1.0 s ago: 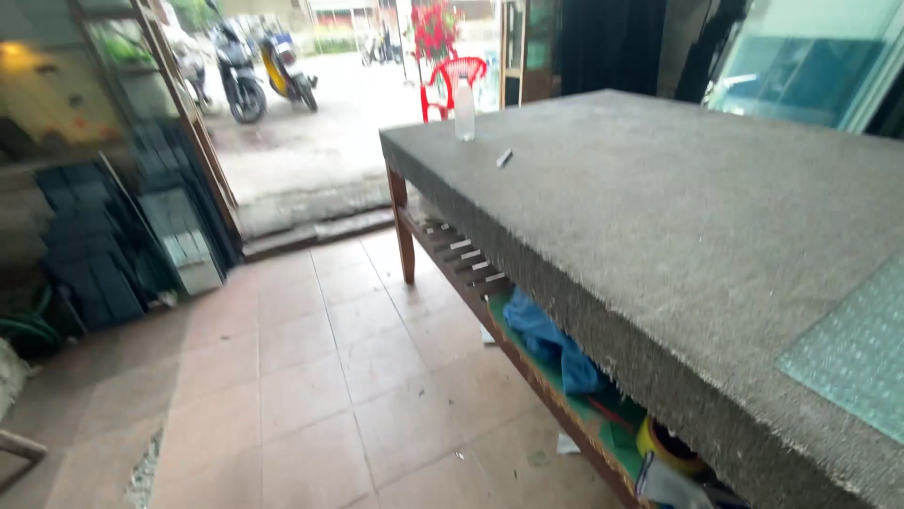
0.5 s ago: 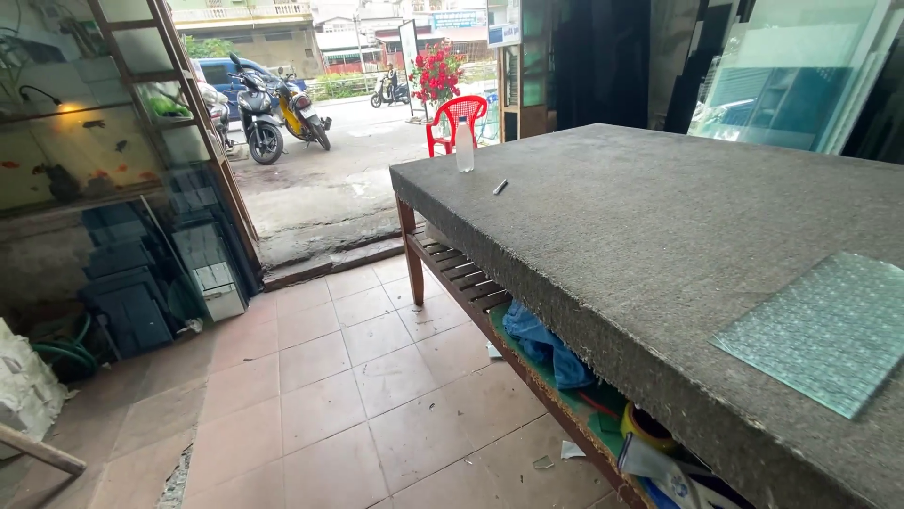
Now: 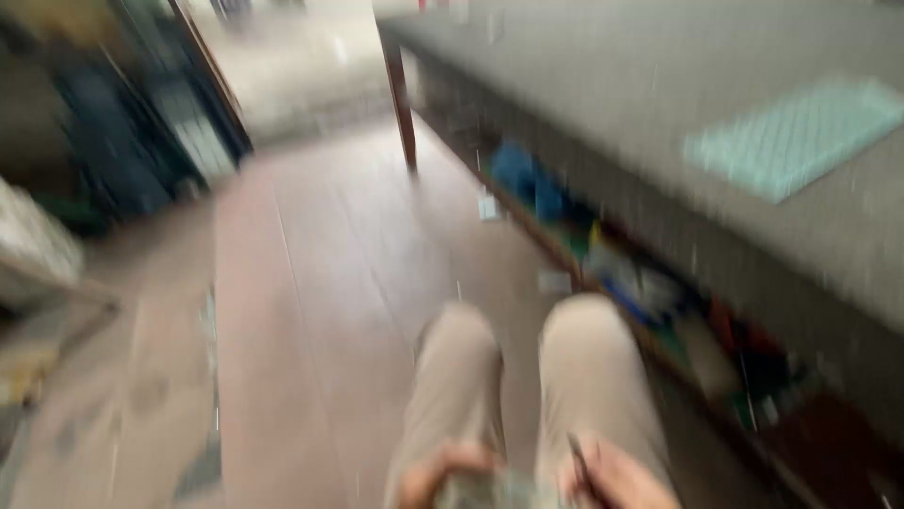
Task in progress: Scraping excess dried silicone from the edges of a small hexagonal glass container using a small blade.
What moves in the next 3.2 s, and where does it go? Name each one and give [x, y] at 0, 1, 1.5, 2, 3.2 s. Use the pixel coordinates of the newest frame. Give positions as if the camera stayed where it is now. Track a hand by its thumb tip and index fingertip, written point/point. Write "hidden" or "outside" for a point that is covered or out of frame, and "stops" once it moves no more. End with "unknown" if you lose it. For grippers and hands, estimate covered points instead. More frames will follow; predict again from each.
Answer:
small hexagonal glass container: [501, 492] outside stops
small dark scraper blade: [582, 467] outside outside stops
left hand: [470, 457]/[485, 459] outside outside outside outside
right hand: [589, 447]/[565, 487] outside outside outside outside

